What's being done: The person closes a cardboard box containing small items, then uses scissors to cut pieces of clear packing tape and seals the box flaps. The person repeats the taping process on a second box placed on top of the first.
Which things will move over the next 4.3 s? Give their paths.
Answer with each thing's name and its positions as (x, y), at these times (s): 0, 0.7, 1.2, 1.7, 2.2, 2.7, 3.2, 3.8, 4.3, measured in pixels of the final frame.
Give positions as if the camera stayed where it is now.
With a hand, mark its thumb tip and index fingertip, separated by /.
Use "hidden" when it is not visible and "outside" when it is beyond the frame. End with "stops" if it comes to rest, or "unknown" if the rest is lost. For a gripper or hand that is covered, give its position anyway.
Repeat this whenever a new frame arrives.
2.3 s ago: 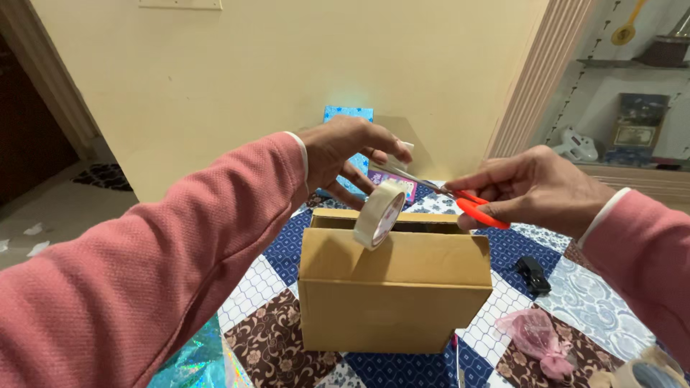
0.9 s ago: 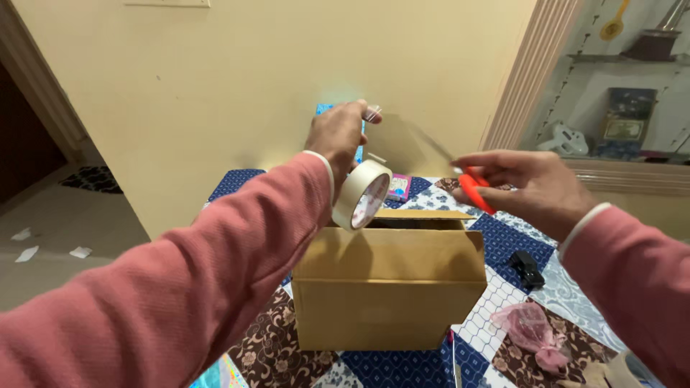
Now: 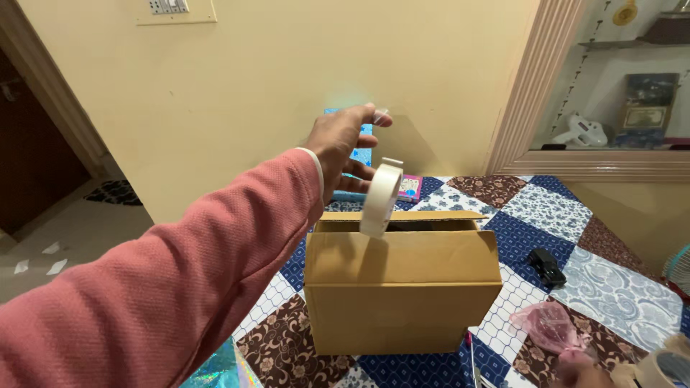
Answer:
clear tape roll: (382, 199) (482, 192) (425, 167) (372, 204) (373, 195) (382, 183) (386, 180) (384, 190) (384, 187)
brown cardboard box: (401, 275) (401, 275) (401, 275) (391, 258) (379, 249) (364, 250) stops
left hand: (377, 114)/(386, 123) (396, 117)/(414, 131) (322, 148)/(336, 160) (313, 188)/(320, 196) (326, 210)/(327, 203) (317, 219)/(326, 186) (323, 220)/(327, 176) (323, 214)/(328, 165) (330, 199)/(329, 155)

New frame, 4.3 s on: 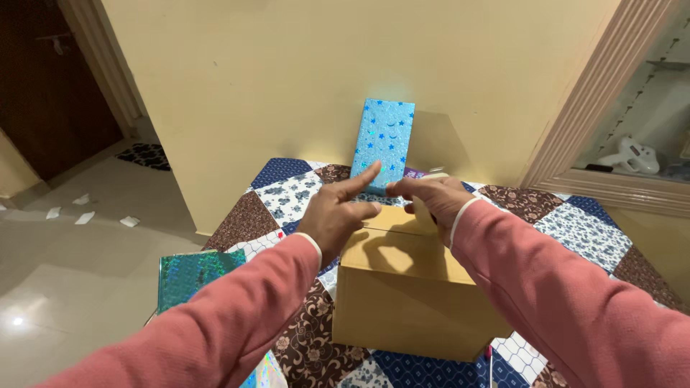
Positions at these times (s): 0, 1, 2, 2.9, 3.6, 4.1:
clear tape roll: (431, 199) (431, 203) (430, 167) (411, 210) hidden hidden
left hand: (378, 208)/(380, 160) (382, 189)/(385, 153) (385, 173)/(358, 150) (353, 239)/(343, 227) (360, 242)/(354, 233) (363, 241)/(356, 239)
right hand: (391, 187)/(394, 194) (404, 168)/(394, 177) (391, 166)/(389, 174) (366, 188)/(370, 195) (361, 205)/(372, 210) (359, 212)/(370, 218)

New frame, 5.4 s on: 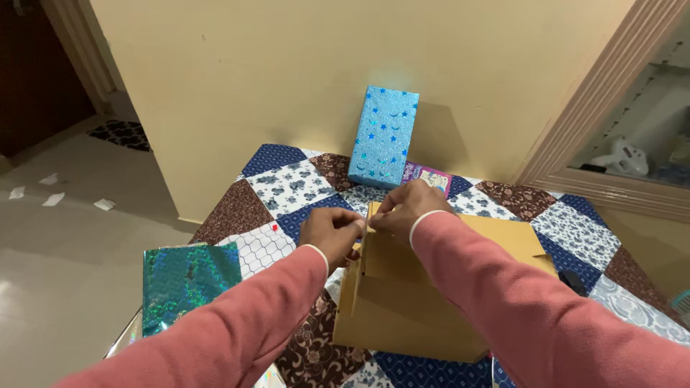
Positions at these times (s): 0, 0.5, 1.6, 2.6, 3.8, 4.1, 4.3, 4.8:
brown cardboard box: (442, 269) (432, 264) (435, 267) (447, 266) (464, 271) (464, 273) (463, 273) (460, 278)
left hand: (361, 221)/(363, 223) (362, 219)/(362, 232) (362, 223)/(360, 230) (365, 235)/(364, 244) (366, 237)/(362, 243) (363, 244)/(369, 240) (373, 242)/(369, 242) (372, 250)/(363, 263)
right hand: (375, 221)/(386, 217) (374, 216)/(385, 216) (377, 222)/(389, 223) (377, 233)/(394, 232) (380, 231)/(395, 225) (382, 231)/(394, 224) (383, 232)/(394, 225) (395, 237)/(392, 228)

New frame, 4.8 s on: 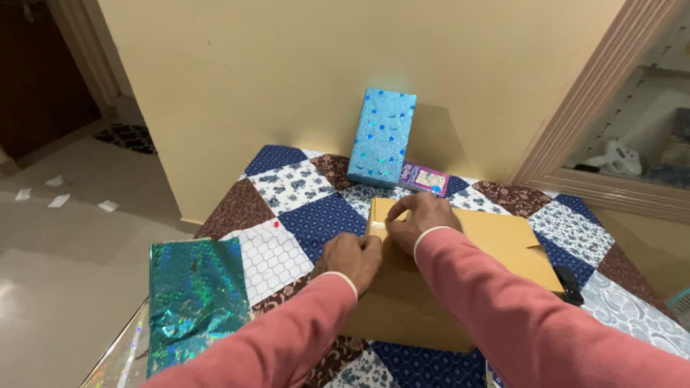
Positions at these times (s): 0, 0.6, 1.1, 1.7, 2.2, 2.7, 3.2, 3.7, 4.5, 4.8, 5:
clear tape roll: hidden (567, 215) (543, 307) (529, 279) (518, 257) (530, 189) (538, 200) (532, 209) (530, 227) (535, 245) (530, 247)
brown cardboard box: (453, 259) (447, 257) (428, 252) (400, 263) (388, 257) (482, 297) stops
left hand: (370, 236)/(362, 251) (378, 223)/(351, 226) (360, 206)/(339, 210) (333, 215)/(305, 215) (314, 206)/(298, 213) (457, 170)/(443, 161) (539, 178)/(514, 174) (524, 188)/(509, 180) (510, 204)/(508, 197) (519, 211)/(522, 211) (515, 213)/(521, 216)
right hand: (392, 224)/(390, 217) (532, 209)/(537, 195) (508, 255)/(512, 262) (484, 254)/(491, 268) (488, 260)/(501, 227) (511, 221)/(509, 163) (524, 233)/(507, 162) (519, 243)/(503, 168) (525, 258)/(518, 231) (537, 276)/(532, 254) (534, 283)/(529, 261)

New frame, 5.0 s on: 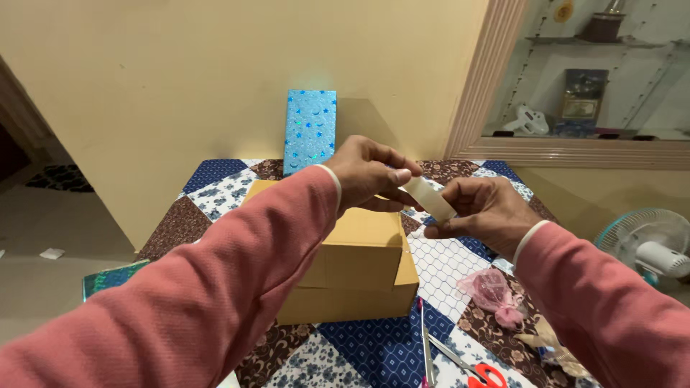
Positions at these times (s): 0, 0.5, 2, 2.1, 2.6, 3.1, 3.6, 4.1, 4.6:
clear tape roll: (428, 199) (404, 193) (362, 202) (359, 200) (356, 208) (351, 213) (367, 193) (382, 194) (376, 211)
orange-handled scissors: (469, 369) (469, 369) (475, 221) (460, 190) (423, 162) (446, 230) (443, 182) (393, 162) (399, 196)
left hand: (409, 172)/(417, 174) (392, 167)/(398, 168) (366, 158)/(367, 159) (362, 157)/(364, 157) (353, 172)/(356, 170) (355, 174)/(356, 175) (371, 162)/(372, 162) (371, 145)/(372, 150) (366, 154)/(364, 164)
right hand: (437, 229)/(432, 212) (421, 225)/(419, 195) (475, 224)/(469, 224) (459, 198)/(453, 187) (439, 176)/(412, 168) (438, 236)/(424, 212) (436, 201)/(432, 177) (390, 189)/(396, 153) (403, 216)/(406, 182)

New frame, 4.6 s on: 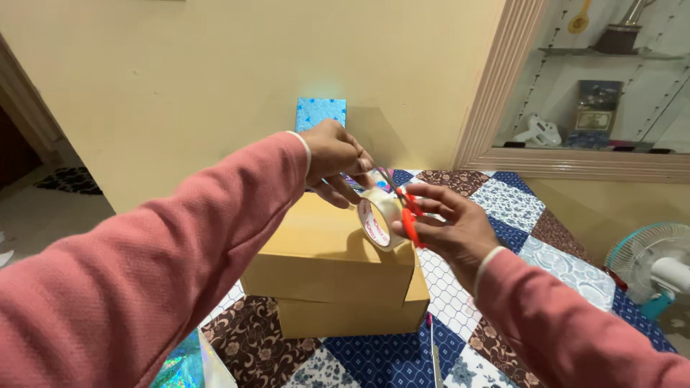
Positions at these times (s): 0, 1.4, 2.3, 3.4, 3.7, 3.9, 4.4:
clear tape roll: (381, 220) (377, 227) (383, 225) (392, 209) (390, 205) (400, 208) (332, 221)
orange-handled scissors: (403, 205) (430, 188) (432, 189) (488, 365) stops
left hand: (372, 162)/(370, 173) (388, 173)/(386, 183) (387, 170)/(389, 177) (384, 130)/(383, 139) (389, 134)/(388, 140) (397, 131)/(396, 140) (364, 141)/(362, 141)
right hand: (408, 225)/(411, 191) (454, 198)/(431, 180) (454, 199)/(435, 180) (512, 383)/(512, 372) (475, 296)/(481, 294) (416, 208)/(417, 207) (351, 204)/(353, 214)

